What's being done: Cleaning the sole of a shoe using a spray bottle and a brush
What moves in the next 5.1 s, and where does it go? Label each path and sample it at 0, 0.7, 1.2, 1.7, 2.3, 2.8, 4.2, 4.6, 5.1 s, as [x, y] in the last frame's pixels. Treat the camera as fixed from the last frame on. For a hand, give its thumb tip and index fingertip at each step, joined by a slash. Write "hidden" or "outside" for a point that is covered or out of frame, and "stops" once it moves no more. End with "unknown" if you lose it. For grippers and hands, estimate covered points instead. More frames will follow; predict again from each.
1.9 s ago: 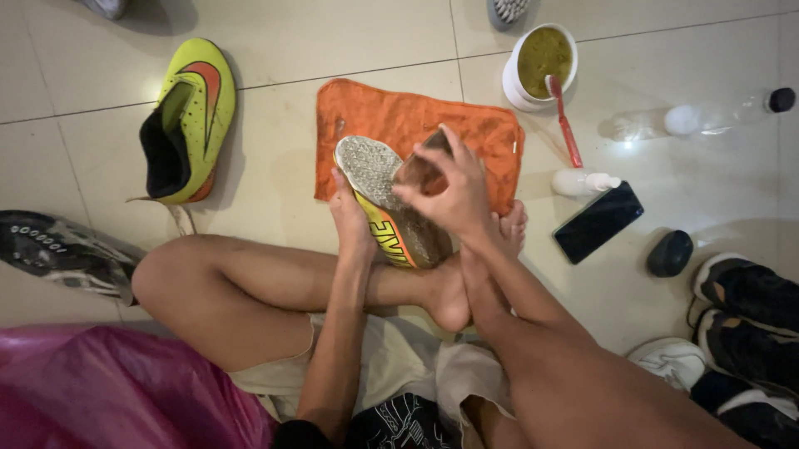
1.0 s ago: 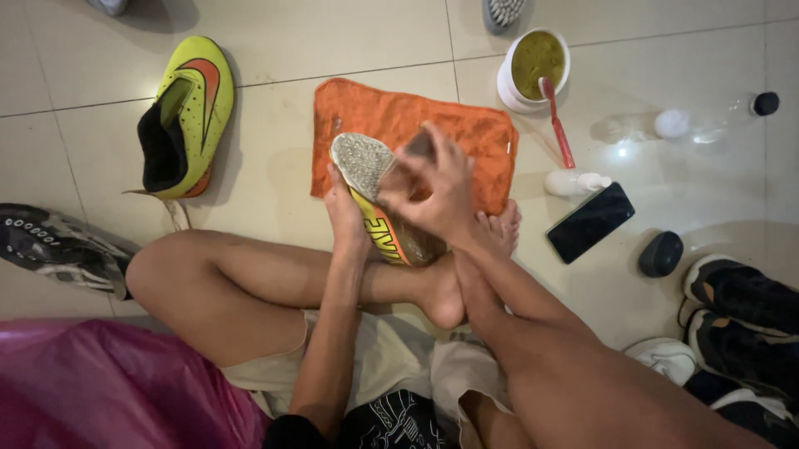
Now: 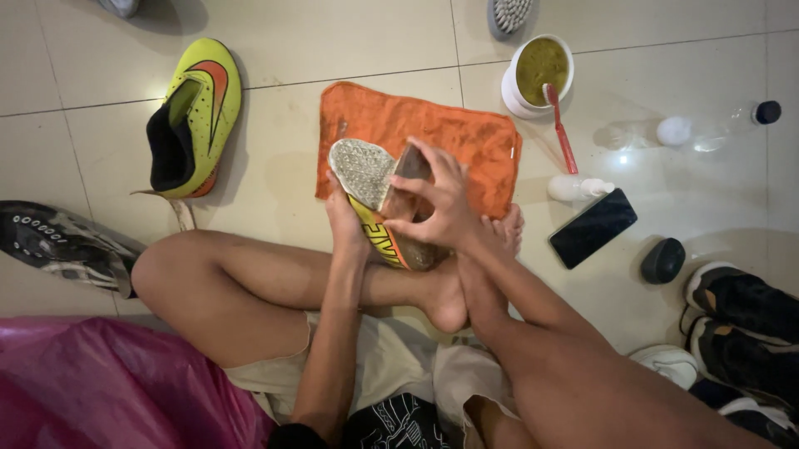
yellow Nike soccer shoe: [381, 203] [391, 207] [390, 205] [395, 206] [405, 207] [410, 205] [406, 208] [408, 201] [411, 200]
wooden scrub brush: [407, 183] [419, 146] [419, 217] [403, 164] [418, 146] [419, 142] [420, 150] [419, 161] [424, 161]
left hand: [323, 167]/[357, 172] [337, 172]/[368, 175] [326, 200]/[354, 203] [318, 194]/[348, 200] [321, 189]/[349, 199] [329, 190]/[357, 203] [366, 154]/[394, 175] stops
right hand: [379, 224]/[388, 179] [448, 167]/[410, 120] [403, 271]/[396, 210] [382, 210]/[376, 153] [397, 189]/[386, 134] [406, 192]/[388, 130] [411, 200]/[390, 136] [426, 199]/[389, 156] [427, 197]/[393, 146]

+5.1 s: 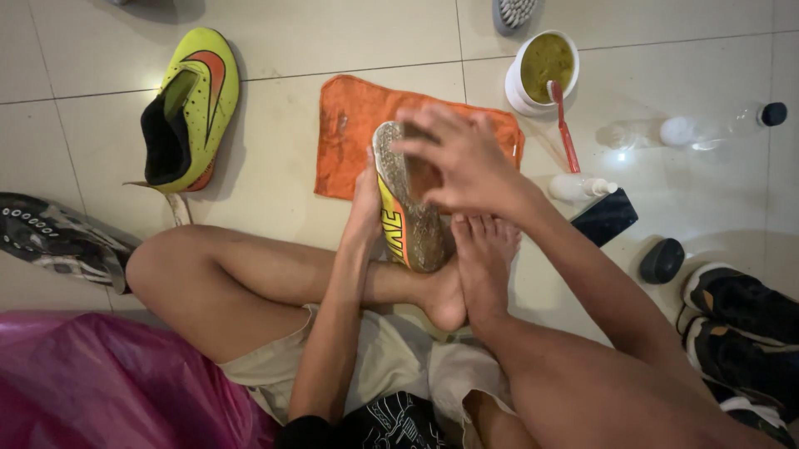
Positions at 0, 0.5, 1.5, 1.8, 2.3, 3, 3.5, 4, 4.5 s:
wooden scrub brush: [421, 160] [426, 171] [409, 170] [409, 186] [405, 148] [414, 200] [425, 185] [407, 191] [431, 191]
left hand: [360, 154]/[390, 173] [361, 151]/[394, 167] [363, 149]/[391, 174] [362, 146]/[392, 172] [368, 148]/[393, 182] [362, 145]/[395, 167] [354, 151]/[388, 173] [344, 156]/[379, 175] [339, 158]/[374, 169]
right hand: [424, 196]/[390, 145] [424, 211]/[399, 148] [401, 210]/[379, 150] [408, 229]/[380, 168] [407, 195]/[372, 119] [409, 250]/[389, 170] [403, 234]/[429, 142] [379, 236]/[407, 150] [408, 229]/[431, 151]

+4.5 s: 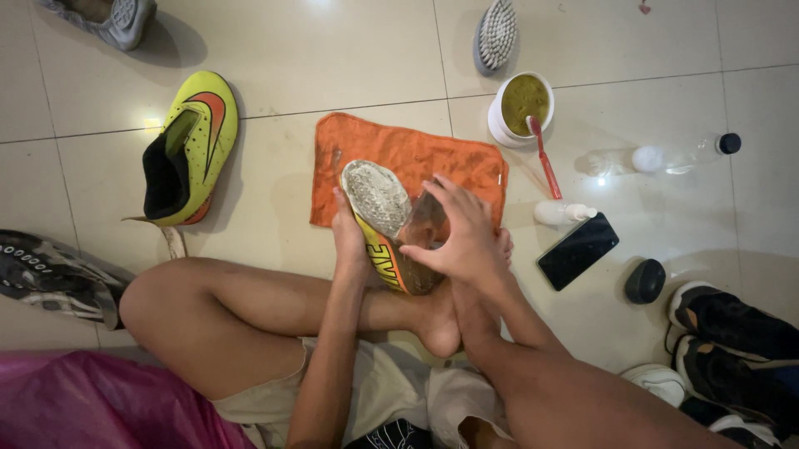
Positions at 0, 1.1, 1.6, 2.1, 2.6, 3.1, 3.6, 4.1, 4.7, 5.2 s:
wooden scrub brush: [423, 217] [413, 232] [413, 229] [414, 226] [406, 237] [418, 209] [421, 199] [414, 206] [398, 217] [401, 213]
left hand: [335, 186]/[368, 196] [326, 185]/[355, 192] [326, 185]/[353, 189] [328, 184]/[357, 194] [327, 185]/[359, 200] [330, 188]/[364, 206] [329, 183]/[364, 200] [325, 183]/[360, 199] [326, 184]/[358, 201] [330, 180]/[364, 197]
right hand: [402, 254]/[423, 179] [390, 268]/[405, 208] [390, 260]/[409, 204] [388, 256]/[410, 202] [385, 273]/[397, 218] [391, 234]/[418, 186] [392, 228]/[419, 178] [384, 235]/[412, 184] [368, 255]/[391, 201] [371, 249]/[396, 192]

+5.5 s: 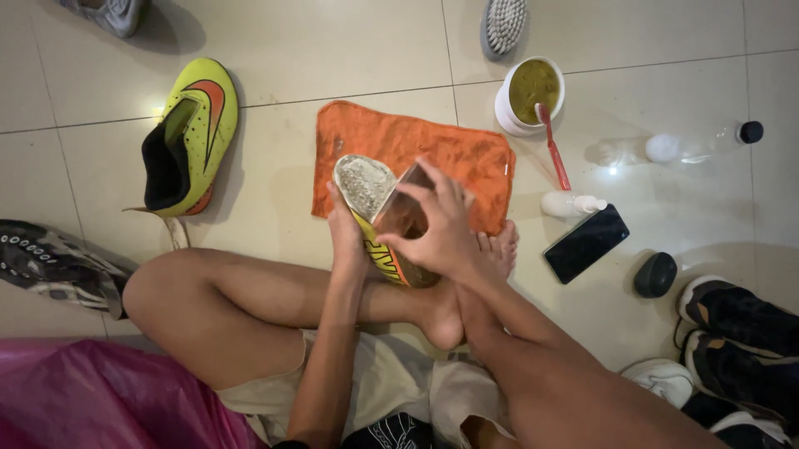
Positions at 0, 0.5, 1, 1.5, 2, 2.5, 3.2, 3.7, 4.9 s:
yellow Nike soccer shoe: [376, 220] [381, 220] [399, 225] [392, 227] [398, 230] [395, 237] stops
wooden scrub brush: [402, 203] [404, 196] [394, 143] [398, 175] [397, 166] [377, 177] [407, 191] [395, 176] [388, 195]
left hand: [332, 171]/[367, 190] [332, 175]/[372, 196] [347, 179]/[383, 204] [339, 184]/[378, 203] [351, 183]/[385, 203] [368, 193]/[382, 196] [357, 186]/[391, 206] [360, 191]/[395, 209] [354, 188]/[387, 200]
right hand: [370, 240]/[396, 184] [371, 235]/[398, 176] [358, 184]/[388, 117] [373, 213]/[388, 150] [364, 200]/[382, 153] [356, 216]/[364, 166] [381, 221]/[392, 177] [369, 206]/[380, 158] [365, 213]/[374, 179]

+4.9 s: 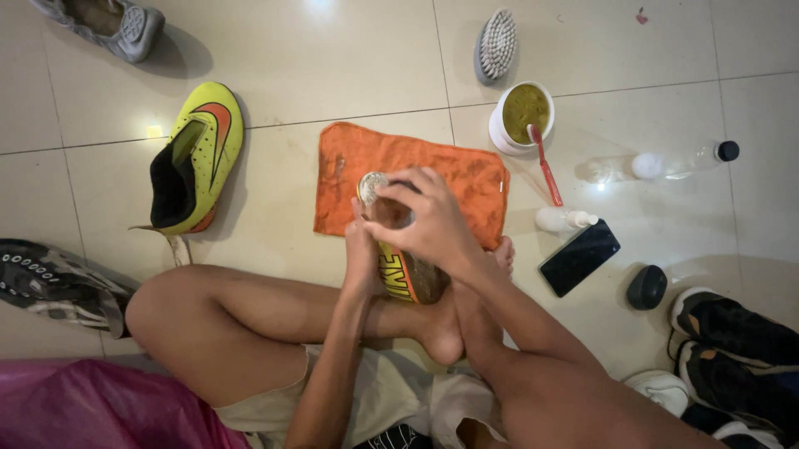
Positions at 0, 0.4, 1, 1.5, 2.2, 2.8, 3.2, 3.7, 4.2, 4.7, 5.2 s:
yellow Nike soccer shoe: [398, 249] [403, 246] [394, 236] [402, 240] [406, 243] [390, 233] [397, 241] stops
wooden scrub brush: [391, 208] [402, 202] [408, 223] [381, 175] [399, 194] [408, 229] [400, 199] [388, 200] [388, 192] [403, 219] [398, 205]
right hand: [369, 226]/[378, 194] [378, 219]/[387, 188] [384, 240]/[397, 211] [355, 194]/[365, 159] [370, 212]/[382, 177] [385, 246]/[397, 215] [375, 216]/[387, 185] [367, 222]/[378, 187] [360, 212]/[373, 178] [383, 238]/[393, 207] [374, 225]/[383, 194]

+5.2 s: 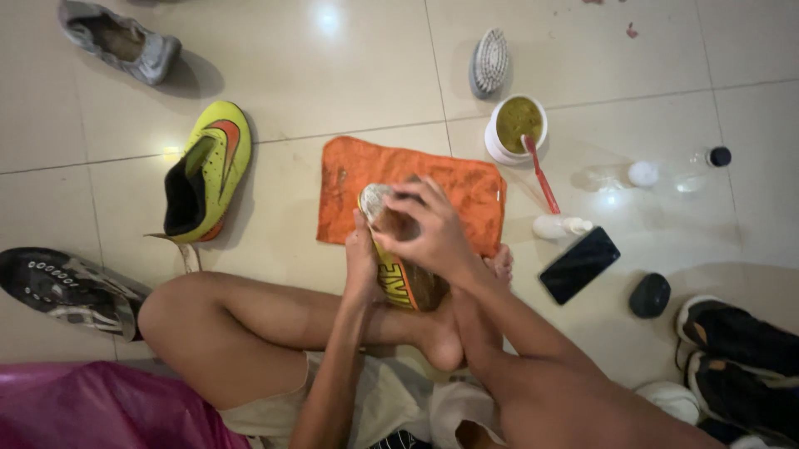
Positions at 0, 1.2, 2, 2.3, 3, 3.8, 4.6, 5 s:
wooden scrub brush: [399, 216] [411, 213] [417, 194] [399, 215] [409, 184] [389, 214] [400, 205] [409, 190]
left hand: [354, 212]/[387, 234] [343, 206]/[377, 218] [354, 208]/[386, 226] [358, 216]/[390, 231] [360, 216]/[392, 238] [368, 226]/[379, 231] [365, 223]/[393, 243] [363, 218]/[393, 240]
right hand: [376, 235]/[385, 205] [387, 230]/[402, 201] [391, 215]/[404, 185] [372, 243]/[383, 208] [379, 209]/[394, 173] [361, 241]/[372, 207] [370, 228]/[380, 194] [378, 211]/[391, 178]

